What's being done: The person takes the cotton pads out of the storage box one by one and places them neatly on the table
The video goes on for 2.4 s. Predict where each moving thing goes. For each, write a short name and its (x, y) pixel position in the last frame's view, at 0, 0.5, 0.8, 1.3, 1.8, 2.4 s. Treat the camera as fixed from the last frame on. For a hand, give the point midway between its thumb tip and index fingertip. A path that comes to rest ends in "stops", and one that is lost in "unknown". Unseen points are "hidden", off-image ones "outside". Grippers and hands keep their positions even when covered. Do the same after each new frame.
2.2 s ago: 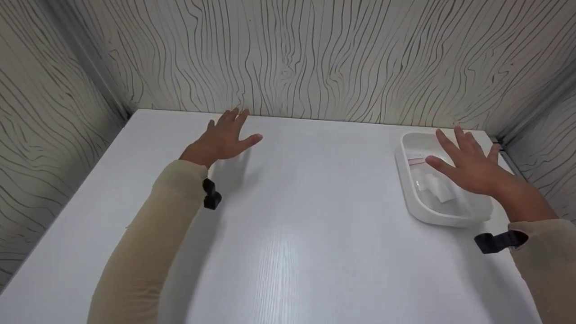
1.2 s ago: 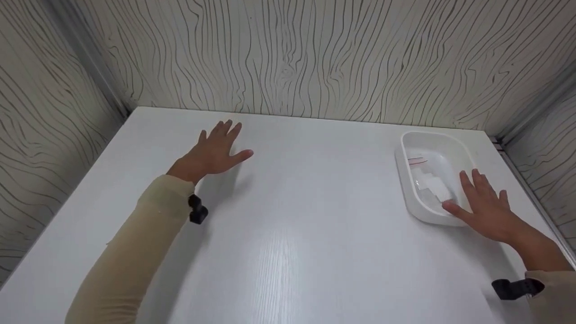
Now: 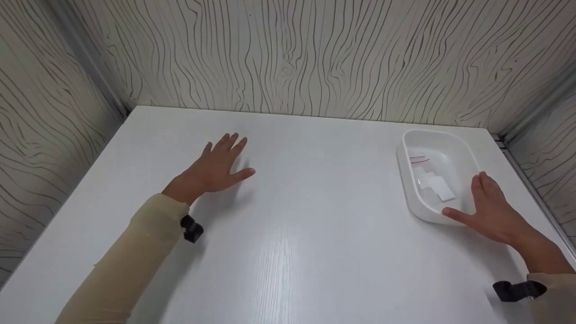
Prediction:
white plastic storage box: (441, 176) (441, 176) (441, 176) (436, 178) (431, 180) (422, 184)
left hand: (256, 162) (264, 163) (270, 162) (275, 159) (281, 160) (295, 166)
right hand: (467, 200) (466, 199) (466, 200) (462, 203) (457, 205) (448, 210)

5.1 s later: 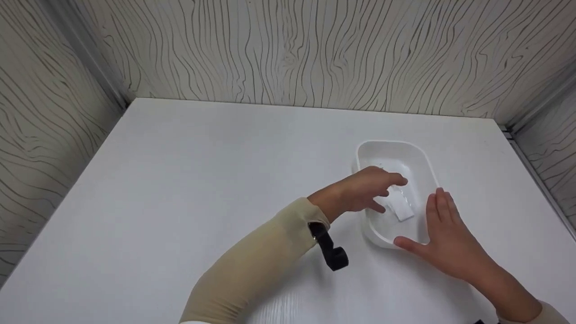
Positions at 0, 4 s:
clear zip bag with cotton pad: (398, 202) (407, 192)

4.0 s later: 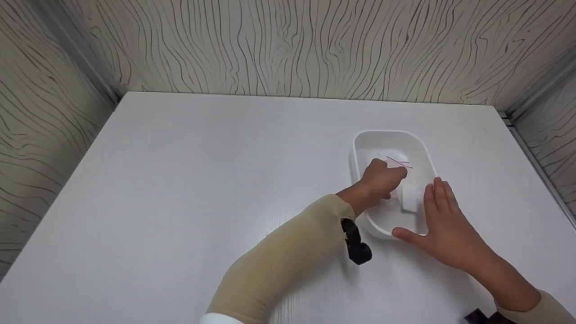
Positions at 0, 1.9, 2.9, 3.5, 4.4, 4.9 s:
clear zip bag with cotton pad: (404, 183) (401, 180) (408, 183) (407, 173) (397, 168) (380, 166)
left hand: (403, 176) (409, 186) (409, 179) (406, 166) (395, 160) (378, 157)

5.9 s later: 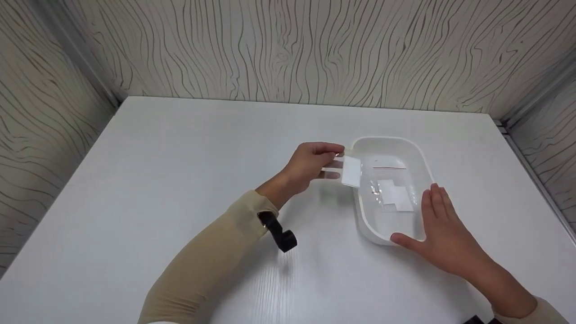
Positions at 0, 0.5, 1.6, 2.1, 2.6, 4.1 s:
clear zip bag with cotton pad: (349, 168) (331, 170) (294, 166) (280, 167) (256, 169) (221, 178)
left hand: (347, 160) (329, 163) (292, 158) (275, 160) (253, 163) (222, 173)

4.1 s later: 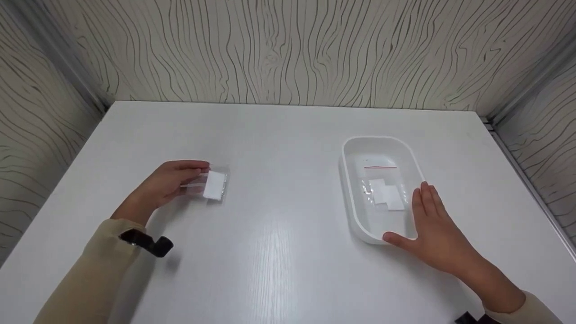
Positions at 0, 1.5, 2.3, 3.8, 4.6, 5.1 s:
clear zip bag with cotton pad: (212, 182) (181, 181) (162, 180) (146, 180) stops
left hand: (213, 177) (188, 183) (168, 183) (153, 184) (153, 181) (151, 175)

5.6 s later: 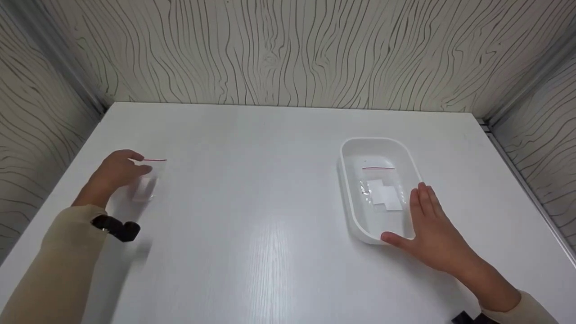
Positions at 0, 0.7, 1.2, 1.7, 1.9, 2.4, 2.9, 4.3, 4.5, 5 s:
left hand: (153, 171) (176, 163) (186, 155) (194, 153) (199, 155) (209, 162) (214, 164) (220, 166) (226, 166) (235, 165)

